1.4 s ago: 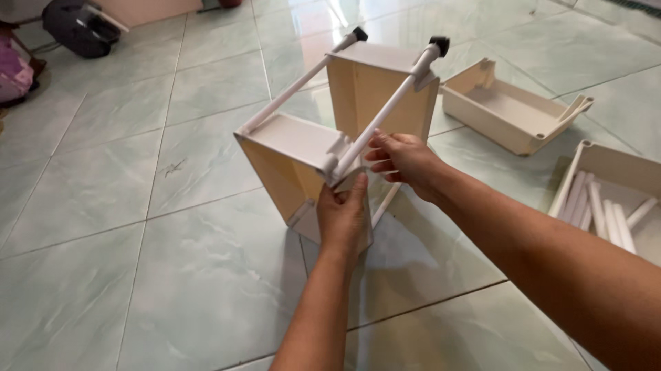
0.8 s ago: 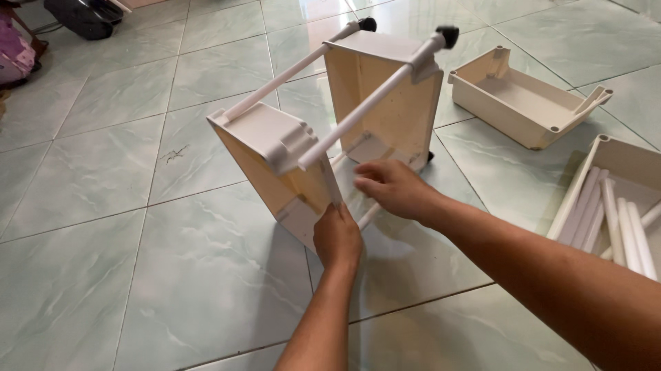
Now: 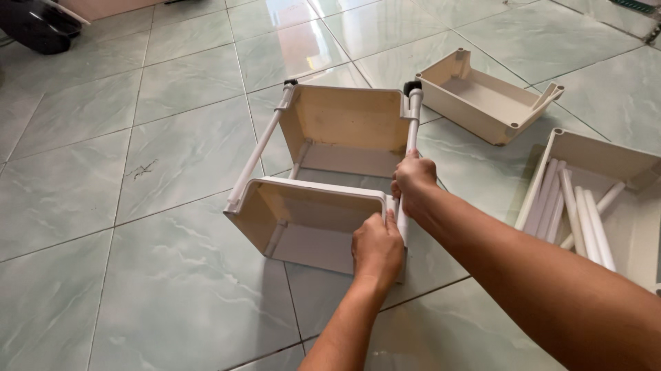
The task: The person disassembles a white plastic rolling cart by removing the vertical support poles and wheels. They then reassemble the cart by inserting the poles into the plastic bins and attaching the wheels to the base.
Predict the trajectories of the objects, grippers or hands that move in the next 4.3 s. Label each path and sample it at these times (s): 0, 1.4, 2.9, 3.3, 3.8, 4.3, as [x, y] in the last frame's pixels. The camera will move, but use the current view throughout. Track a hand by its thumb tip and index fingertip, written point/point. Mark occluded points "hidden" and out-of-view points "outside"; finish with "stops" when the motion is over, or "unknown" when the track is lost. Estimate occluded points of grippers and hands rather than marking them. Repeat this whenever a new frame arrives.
beige plastic bin (upper tier): [315, 227] [320, 213] outside [632, 182] stops
beige plastic bin (cart base): [346, 132] [369, 106] [434, 83] [434, 83] [408, 135] [362, 156]
white plastic pole: [409, 170] [418, 141] [439, 147] [439, 147] [447, 209] hidden
white plastic pole: [255, 157] [284, 116] [332, 100] [332, 100] [301, 150] [257, 188]
white plastic pole: [295, 168] [314, 151] [346, 151] [346, 151] [322, 192] [288, 221]
white plastic pole: hidden [406, 207] [472, 183] [472, 183] hidden hidden
black caster wheel with white stem: [413, 93] [443, 72] [498, 58] [498, 58] [485, 120] [436, 138]
black caster wheel with white stem: [290, 87] [326, 62] [394, 34] [394, 34] [367, 75] [317, 105]
left hand: [390, 208]/[390, 228] [383, 217]/[378, 227] [590, 207]/[581, 191] [455, 174]/[436, 147] [422, 240]/[413, 248] [429, 177]/[423, 188]
right hand: [415, 148]/[400, 161] [416, 130]/[406, 134] outside outside [462, 143]/[463, 159] [421, 149]/[428, 167]

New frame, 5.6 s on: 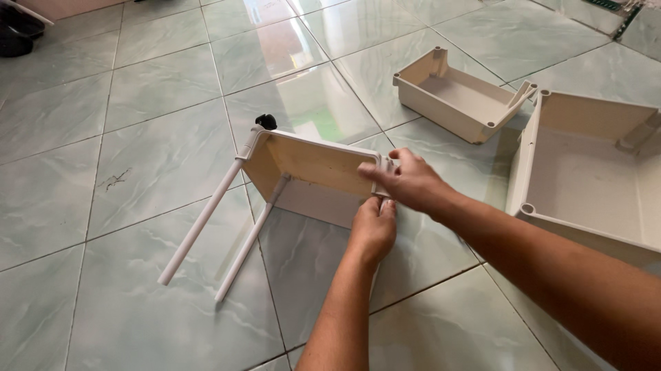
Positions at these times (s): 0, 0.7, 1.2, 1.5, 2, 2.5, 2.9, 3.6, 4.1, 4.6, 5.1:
beige plastic bin (cart base): [315, 177] [312, 179] [308, 179] [299, 187] [303, 187] [240, 253] [284, 200] [293, 206] [293, 206] [295, 156] [297, 158]
white plastic pole: hidden hidden hidden [382, 253] [438, 241] [469, 228] [462, 237] [563, 174] [538, 191] stops
white plastic pole: [200, 222] [199, 233] [181, 206] [193, 263] [232, 282] [194, 333] [326, 311] [297, 297] [359, 333] [363, 228] [377, 234]
white plastic pole: [244, 253] [243, 261] [223, 255] [239, 283] [268, 302] hidden hidden hidden [347, 347] [364, 273] [364, 278]
white plastic pole: hidden hidden hidden [393, 309] [406, 269] [378, 253] [387, 194] [396, 207] [396, 207] [387, 164] [387, 167]
black caster wheel with white stem: [264, 125] [252, 130] [258, 122] [229, 146] [225, 165] [145, 273] [197, 246] [202, 256] [202, 256] [239, 205] [238, 209]
black caster wheel with white stem: hidden hidden hidden hidden hidden hidden [233, 273] [237, 283] [237, 283] [259, 245] [259, 247]
left hand: [390, 198]/[391, 198] [399, 197]/[394, 200] [384, 184]/[386, 204] [377, 194]/[385, 196] [362, 162]/[379, 177] [297, 165]/[322, 178] [357, 155]/[354, 155] [467, 176]/[464, 171] [290, 196]/[293, 197] [282, 206]/[294, 215] [271, 203]/[262, 224]
right hand: [366, 171]/[394, 156] [372, 167]/[382, 138] [370, 154]/[368, 157] [348, 160]/[366, 156] [394, 159]/[382, 180] [378, 219]/[394, 213] [404, 180]/[400, 190] [544, 120]/[562, 105] [303, 290]/[297, 290] [313, 214]/[319, 232] [301, 240]/[305, 233]

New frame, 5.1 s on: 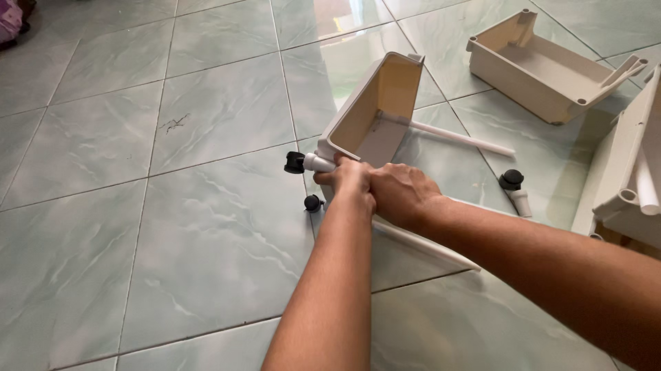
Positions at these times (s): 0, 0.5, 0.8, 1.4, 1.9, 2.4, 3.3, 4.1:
beige plastic bin (cart base): [372, 115] [392, 128] [404, 120] [406, 130] [406, 130] [363, 124] [350, 121] [348, 105]
white plastic pole: [449, 203] [420, 225] [575, 178] outside outside stops
white plastic pole: [426, 245] [390, 259] [429, 268] [434, 250] [434, 250] [388, 223] [373, 209] [362, 192]
white plastic pole: [462, 138] [487, 172] [504, 167] [512, 156] [512, 156] [456, 156] [452, 165] hidden
black caster wheel with white stem: [302, 162] [300, 139] [316, 137] [317, 140] [317, 140] [292, 97] [294, 73] [305, 37]
black caster wheel with white stem: [314, 203] [310, 179] [327, 181] [330, 184] [330, 184] [302, 179] [295, 185] [282, 156]
left hand: [336, 159]/[322, 180] [323, 145]/[323, 148] [370, 150]/[352, 193] [613, 142]/[610, 144] [369, 203]/[376, 208] [327, 209]/[349, 222] [316, 180]/[329, 187] [291, 149]/[316, 162]
right hand: [366, 198]/[369, 193] [400, 214]/[412, 217] [528, 108]/[518, 114] outside [413, 234]/[415, 227] [380, 221]/[383, 219] [356, 200]/[365, 209] [347, 190]/[359, 198]

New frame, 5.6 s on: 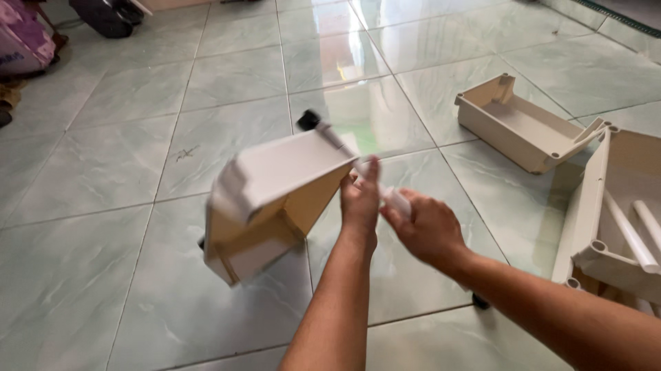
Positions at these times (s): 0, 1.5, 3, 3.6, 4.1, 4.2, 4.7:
beige plastic bin (cart base): [277, 204] [313, 168] [304, 180] [451, 158] [446, 152] [444, 151] [379, 168]
white plastic pole: [398, 203] [379, 163] [513, 235] outside outside outside outside
white plastic pole: [374, 183] [395, 165] [501, 208] outside outside outside outside
black caster wheel with white stem: [203, 245] hidden [227, 198] hidden hidden hidden hidden
black caster wheel with white stem: [311, 123] [330, 97] [374, 125] [564, 146] [557, 143] [554, 135] [470, 129]
left hand: [369, 160]/[365, 173] [343, 141]/[352, 144] [379, 152]/[377, 155] [522, 173]/[518, 174] [492, 155]/[494, 156] [500, 160]/[502, 165] [464, 159]/[468, 167]
right hand: [384, 209]/[391, 210] [367, 165]/[376, 160] [449, 156]/[460, 158] [660, 147]/[650, 154] [602, 149]/[581, 167] [546, 141]/[530, 172] [462, 124]/[456, 149]

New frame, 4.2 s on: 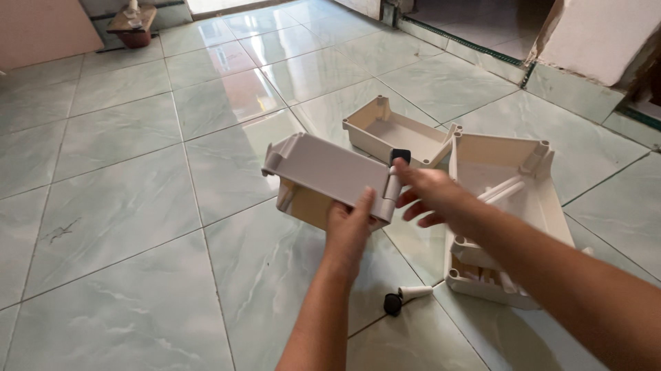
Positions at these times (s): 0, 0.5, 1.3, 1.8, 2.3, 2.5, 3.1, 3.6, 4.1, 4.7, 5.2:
beige plastic bin (cart base): [330, 183] [271, 214] [244, 210] [294, 236] [284, 247] [278, 211] [345, 184] [276, 228] [251, 243] [257, 229] [251, 244]
black caster wheel with white stem: hidden hidden hidden [370, 277] [344, 270] [337, 268] [429, 235] [364, 208] [334, 199] [343, 198] [349, 173]
black caster wheel with white stem: [400, 162] [339, 164] [355, 193] [336, 204] [347, 215] [353, 201] [483, 181] [452, 178] stops
left hand: [367, 189]/[372, 192] [340, 192]/[346, 198] [299, 223]/[301, 221] [232, 204]/[264, 190] [346, 310]/[335, 286] [307, 261]/[308, 262] [358, 208]/[360, 204] [347, 232]/[352, 253] [324, 219]/[333, 240] [343, 223]/[332, 226] [344, 228]/[345, 250]
right hand: [400, 165]/[399, 191] [335, 159]/[337, 182] [353, 182]/[353, 206] [332, 203]/[331, 216] [343, 210]/[341, 225] [352, 194]/[351, 208] [486, 181]/[491, 173] [354, 208]/[360, 230] [326, 199]/[333, 217] [335, 200]/[335, 218] [332, 188]/[345, 205]

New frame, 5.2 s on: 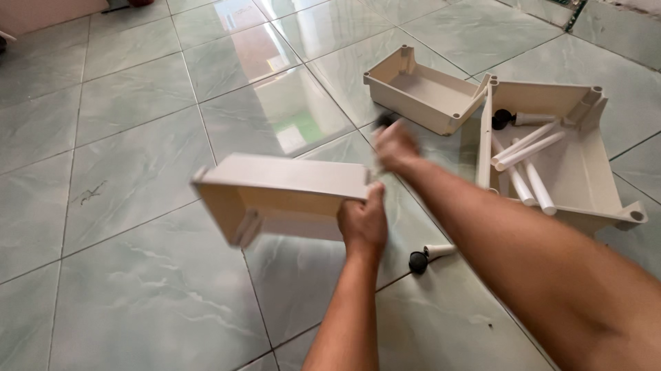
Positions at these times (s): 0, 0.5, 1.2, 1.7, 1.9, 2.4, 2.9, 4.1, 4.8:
beige plastic bin (cart base): [284, 201] [317, 225] [284, 229] [266, 239] [265, 222] [263, 205] [279, 234] [278, 318] [277, 337]
black caster wheel with white stem: hidden [421, 260] [367, 265] [332, 305] [347, 260] [314, 208] [353, 204] [390, 255] [390, 267]
black caster wheel with white stem: [385, 126] [543, 115] [541, 155] stops
left hand: [380, 184]/[381, 208] [382, 170]/[388, 201] [293, 150]/[305, 167] [336, 271]/[326, 277] [322, 218]/[324, 236] [271, 161]/[284, 187] [316, 158]/[307, 193] [348, 194]/[336, 206] [334, 203]/[341, 210]
right hand: [365, 144]/[378, 162] [525, 113]/[524, 132] [368, 279]/[359, 225] [356, 271]/[355, 256] [335, 282]/[346, 257] [302, 214]/[319, 199] [336, 214]/[357, 201] [367, 231]/[374, 247] [355, 216]/[370, 248]

